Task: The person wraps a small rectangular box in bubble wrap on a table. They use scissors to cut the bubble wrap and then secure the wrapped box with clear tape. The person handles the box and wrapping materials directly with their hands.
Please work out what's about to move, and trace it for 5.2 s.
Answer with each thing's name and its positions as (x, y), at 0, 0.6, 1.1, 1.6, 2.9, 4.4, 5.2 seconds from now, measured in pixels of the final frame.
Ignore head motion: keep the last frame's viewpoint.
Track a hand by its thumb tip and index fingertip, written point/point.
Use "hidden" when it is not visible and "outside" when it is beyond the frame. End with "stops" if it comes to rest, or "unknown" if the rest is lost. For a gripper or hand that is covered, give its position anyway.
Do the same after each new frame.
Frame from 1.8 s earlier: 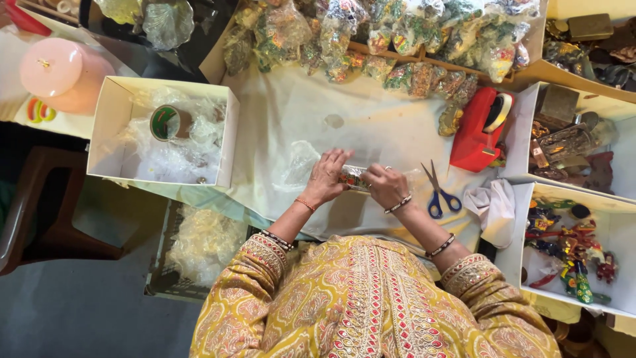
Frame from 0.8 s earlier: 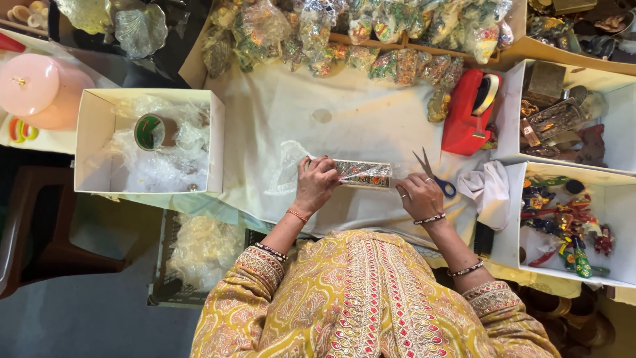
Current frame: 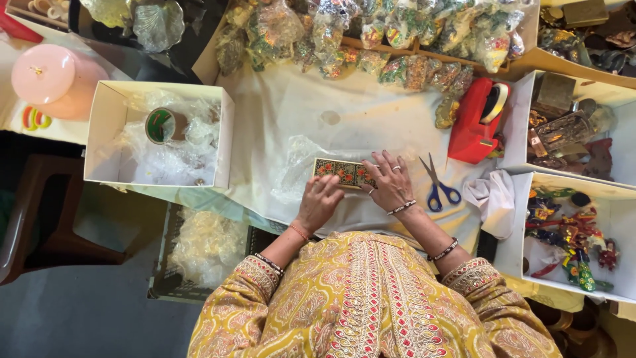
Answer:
left hand: (341, 196)/(340, 191) (328, 195)/(324, 182) (329, 178)/(318, 164) (334, 173)/(313, 165) (349, 190)/(348, 174) (349, 174)/(346, 174) (350, 147)/(348, 144)
right hand: (364, 184)/(365, 164) (368, 192)/(369, 161) (391, 167)/(384, 166) (384, 172)/(391, 162) (362, 199)/(365, 176) (357, 181)/(365, 156) (357, 178)/(367, 156)

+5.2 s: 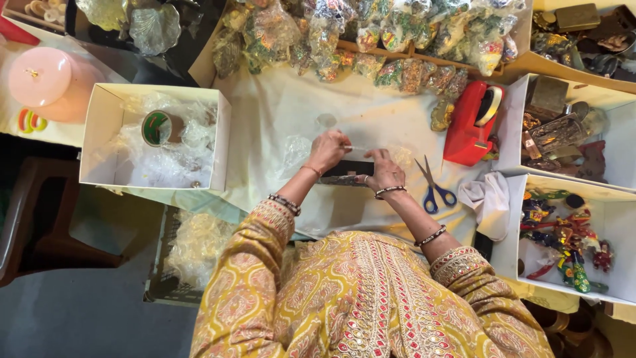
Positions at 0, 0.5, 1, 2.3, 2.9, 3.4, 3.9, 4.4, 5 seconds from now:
small black box with floral pattern: (355, 173) (355, 173) (355, 173) (355, 173) (355, 173) (355, 173) (351, 172) (360, 158) (362, 158)
left hand: (349, 150)/(348, 147) (345, 173)/(347, 172) (346, 178)/(349, 168) (345, 181)/(346, 181) (343, 178)/(343, 178) (346, 180)/(348, 176) (349, 186)/(349, 174) (355, 170)/(357, 161) (315, 143)/(328, 137)
right hand: (356, 180)/(367, 158) (359, 181)/(365, 152) (368, 174)/(372, 155) unknown

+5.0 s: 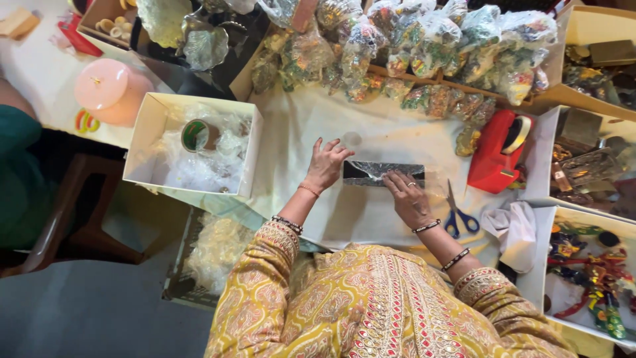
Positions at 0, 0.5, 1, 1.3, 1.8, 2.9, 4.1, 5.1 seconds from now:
piece of clear tape: hidden hidden hidden hidden (506, 166) (497, 185) (380, 173) (380, 170)
left hand: (339, 158)/(351, 152) (340, 164)/(342, 160) (372, 184)/(374, 179) (371, 185)/(374, 178) (371, 185)/(376, 178) (372, 184)/(374, 178) (371, 183)/(372, 176) (365, 180)/(377, 170)
right hand: (399, 191)/(385, 176) (398, 192)/(383, 175) (396, 190)/(384, 173) (435, 175)/(438, 169) (509, 166)/(512, 169) (495, 181)/(498, 182) (378, 174)/(386, 179) (395, 189)/(397, 180)

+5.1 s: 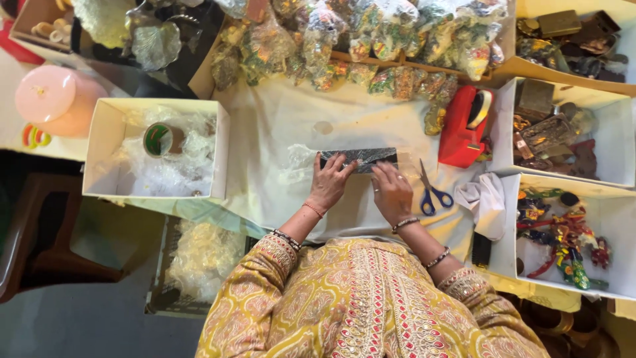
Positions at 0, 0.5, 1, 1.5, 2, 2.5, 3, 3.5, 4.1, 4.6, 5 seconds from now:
clear plastic wrap sheet: (353, 161) (356, 163) (359, 168) (360, 170) (362, 172) (364, 172) (366, 174) (365, 174) (365, 168) stops
left hand: (344, 173)/(355, 162) (335, 183)/(333, 148) (321, 203)/(331, 185) (339, 222)/(348, 216) (321, 214)/(327, 206) (338, 223)/(348, 210) (343, 227)/(346, 226) (350, 223)/(348, 211) (360, 213)/(365, 195) (360, 197)/(357, 193) (357, 195)/(356, 190)
right hand: (376, 179)/(377, 170) (370, 181)/(358, 163) (388, 176)/(374, 164) (363, 220)/(357, 213) (373, 224)/(361, 217) (368, 228)/(354, 216) (372, 235)/(358, 222) (373, 226)/(367, 223) (366, 202)/(371, 198) (364, 198)/(366, 196) (365, 196)/(370, 190)

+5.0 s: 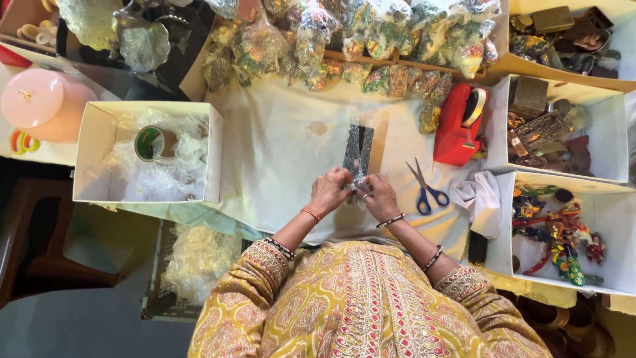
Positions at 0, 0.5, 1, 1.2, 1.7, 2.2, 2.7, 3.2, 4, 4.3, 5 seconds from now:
small black box with floral pattern: (357, 162) (357, 165) (356, 165) (355, 165) (367, 170) stops
clear plastic wrap sheet: (357, 162) (356, 166) (356, 165) (355, 165) (367, 170) stops
left hand: (351, 190)/(350, 185) (351, 207)/(343, 193) (348, 191)/(339, 176) (347, 191)/(337, 181) (342, 180)/(333, 171) (345, 193)/(337, 186) (339, 184)/(339, 182) (343, 184)/(341, 182) (340, 183)/(339, 183) (340, 181)/(339, 179) (337, 178)/(339, 166)
right hand: (358, 191)/(363, 185) (356, 191)/(362, 183) (357, 190)/(365, 181) (356, 190)/(371, 177) (354, 186)/(363, 194) (356, 181)/(358, 177) (352, 185)/(356, 159) (354, 182)/(347, 174) (355, 181)/(347, 170) (353, 180)/(348, 176) (354, 180)/(344, 175)

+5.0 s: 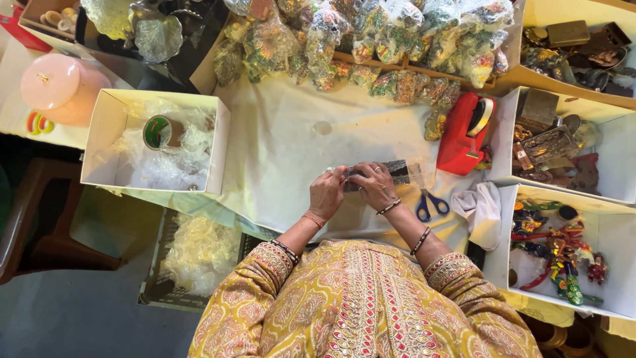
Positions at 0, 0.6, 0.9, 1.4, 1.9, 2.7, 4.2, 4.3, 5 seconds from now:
blue-handled scissors: (424, 194) (424, 194) (424, 194) (424, 194) (424, 194) (428, 192) (383, 218) (373, 215) (357, 208)
left hand: (343, 180)/(346, 169) (345, 182)/(347, 172) (345, 181)/(348, 173) (345, 183)/(349, 172) (337, 190)/(333, 178) (308, 184)/(308, 182) (319, 175)/(305, 164) (317, 178)/(308, 168) (309, 172)/(309, 171)
right hand: (360, 184)/(350, 178) (351, 179)/(351, 174) (354, 178)/(354, 174) (411, 178)/(412, 175) (419, 210)/(432, 199) (425, 216)/(439, 202) (395, 237)/(384, 223) (376, 232)/(374, 217) (366, 221)/(358, 212)

